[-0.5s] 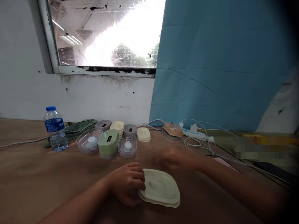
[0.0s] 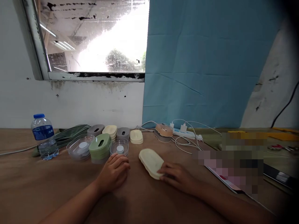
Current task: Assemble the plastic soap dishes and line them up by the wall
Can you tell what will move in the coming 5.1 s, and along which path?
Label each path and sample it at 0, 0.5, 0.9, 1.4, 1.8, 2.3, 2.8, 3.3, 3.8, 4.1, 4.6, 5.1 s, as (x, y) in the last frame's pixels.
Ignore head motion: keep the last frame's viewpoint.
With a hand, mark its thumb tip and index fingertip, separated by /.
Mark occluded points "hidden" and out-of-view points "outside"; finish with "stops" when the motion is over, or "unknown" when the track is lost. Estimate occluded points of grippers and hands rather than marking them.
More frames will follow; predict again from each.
cream soap dish tray: (152, 163) (136, 131) stops
pink slotted soap dish shell: (164, 130) (164, 130) (164, 130) (159, 130) (162, 130) (160, 139) (150, 177) (147, 174) (147, 176) (147, 177) (145, 175) (147, 183)
clear lid with round sticker: (164, 128) (164, 128) (164, 128) (163, 128) (163, 128) (161, 136) (149, 169) (146, 169) (146, 173) (147, 176) (152, 169) (161, 153)
cream soap dish tray: hidden hidden hidden hidden hidden hidden (150, 179) hidden hidden hidden (145, 176) (147, 185)
left hand: (125, 168)/(130, 168) (126, 169)/(129, 169) (126, 170)/(129, 170) (126, 174)/(129, 176) (126, 178)/(128, 180) (128, 180)/(130, 181) (128, 180)/(133, 179) (134, 190)/(132, 171) (135, 196)/(133, 163) (134, 196)/(135, 166) (133, 195)/(132, 161) (133, 201)/(137, 167)
right hand: (161, 176)/(156, 172) (135, 137)/(133, 134) (134, 141)/(134, 136) (155, 132)/(159, 123) (161, 132)/(166, 127) (165, 146)/(167, 138) (166, 189)/(163, 172) (165, 189)/(161, 180) (164, 188)/(157, 175) (163, 191)/(156, 167) (165, 190)/(161, 167) (173, 149)/(172, 152)

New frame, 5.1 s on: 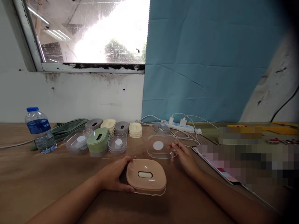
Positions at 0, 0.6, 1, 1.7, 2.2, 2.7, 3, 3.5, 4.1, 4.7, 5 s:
pink slotted soap dish shell: (146, 175) (146, 180) (146, 180) (146, 180) (147, 177) (144, 169) (139, 159) (136, 158) (131, 155) (139, 172) (138, 171)
clear lid with round sticker: (160, 146) (151, 166) (127, 140) (119, 139) stops
cream soap dish tray: (145, 177) (145, 180) (145, 180) (145, 180) (146, 177) (145, 185) (142, 180) (141, 184) (160, 164) (153, 133) (136, 123)
left hand: (132, 193)/(135, 161) (132, 179)/(144, 175) (119, 156)/(125, 152) (120, 155)/(123, 146) (134, 195)/(143, 181) (132, 178)/(137, 169) (129, 163)/(129, 164) (126, 159)/(123, 164) (122, 157)/(120, 162) (137, 198)/(132, 187) (136, 197)/(131, 185)
right hand: (172, 143)/(171, 145) (162, 152)/(164, 154) (165, 152)/(163, 153) (168, 196)/(153, 165) (168, 204)/(152, 175) (166, 196)/(152, 160) (162, 188)/(156, 151) (166, 192)/(155, 177) (183, 171)/(171, 168) (156, 141)/(152, 139) (138, 126)/(136, 125)

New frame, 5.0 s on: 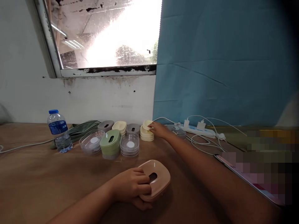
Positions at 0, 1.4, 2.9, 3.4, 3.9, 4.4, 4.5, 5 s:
pink slotted soap dish shell: (154, 179) (149, 150) (133, 126) stops
grey slotted soap dish shell: (177, 131) (177, 131) (175, 131) (177, 129) (176, 139) (175, 160) (175, 168) (172, 182)
clear lid with round sticker: (178, 128) (178, 128) hidden (176, 126) (175, 136) (174, 154) (175, 161) (170, 168)
cream soap dish tray: hidden hidden hidden hidden hidden (175, 161) (175, 168) (170, 181)
left hand: (153, 209)/(146, 194) (137, 167)/(137, 169) (138, 170)/(138, 172) (142, 169)/(142, 174) (155, 174)/(156, 177) (152, 174)/(155, 162) (155, 178)/(155, 159) (164, 199)/(153, 156)
right hand: (150, 129)/(148, 128) (145, 158)/(153, 155) (162, 125)/(162, 122) (173, 136)/(177, 129) (177, 146)/(178, 138) (181, 169)/(181, 159) (184, 179)/(182, 166) (184, 180)/(175, 162)

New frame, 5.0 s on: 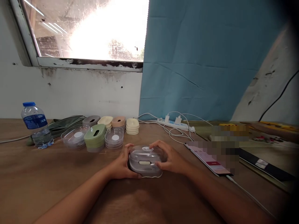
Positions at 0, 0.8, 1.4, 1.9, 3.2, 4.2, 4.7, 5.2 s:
grey slotted soap dish shell: (145, 163) (145, 160) (147, 164) (147, 164) (145, 161) (140, 147) (135, 149) (139, 149)
clear lid with round sticker: (146, 154) (158, 140) (150, 148) (118, 131) (114, 134) stops
cream soap dish tray: (145, 164) (144, 160) (146, 162) (146, 162) (144, 162) (149, 160) (148, 157) (145, 164)
left hand: (140, 179)/(134, 146) (139, 175)/(137, 149) (138, 163)/(147, 157) (118, 142)/(125, 136) (136, 179)/(144, 164) (135, 153)/(136, 151) (126, 142)/(130, 146) (134, 155)/(134, 151)
right hand: (157, 162)/(151, 149) (166, 140)/(167, 142) (159, 141)/(159, 142) (164, 137)/(163, 142) (149, 175)/(144, 149) (155, 153)/(154, 140) (156, 147)/(153, 143) (150, 160)/(147, 151)

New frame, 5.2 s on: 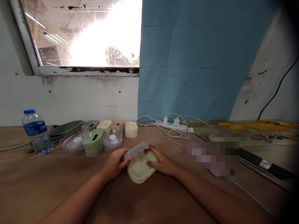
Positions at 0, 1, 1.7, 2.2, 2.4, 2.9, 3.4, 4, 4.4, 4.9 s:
grey slotted soap dish shell: (135, 151) (147, 155) (154, 143) (151, 142) (140, 141) (130, 144) stops
cream soap dish tray: (142, 166) (142, 173) (143, 167) (144, 166) (155, 181) (146, 169) (147, 164) (132, 120) (130, 122) (128, 125)
left hand: (132, 158)/(132, 154) (138, 169)/(144, 160) (129, 175)/(139, 169) (141, 185)/(144, 180) (152, 202)/(153, 191) (145, 181)/(148, 176) (128, 158)/(136, 154) (127, 160)/(134, 155) stops
right hand: (149, 162)/(145, 154) (158, 154)/(150, 147) (155, 150)/(156, 145) (156, 147)/(153, 143) (142, 145)/(143, 143) (129, 149)/(131, 144) (153, 179)/(152, 176) (136, 125)/(136, 123) unknown

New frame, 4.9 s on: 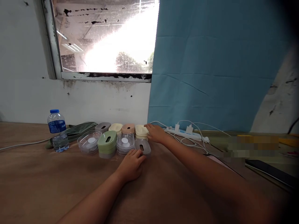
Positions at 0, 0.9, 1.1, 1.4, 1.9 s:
left hand: (141, 164)/(146, 161) (144, 169)/(139, 175) stops
right hand: (148, 135)/(145, 128) (162, 171)/(167, 181) (163, 173)/(168, 181) stops

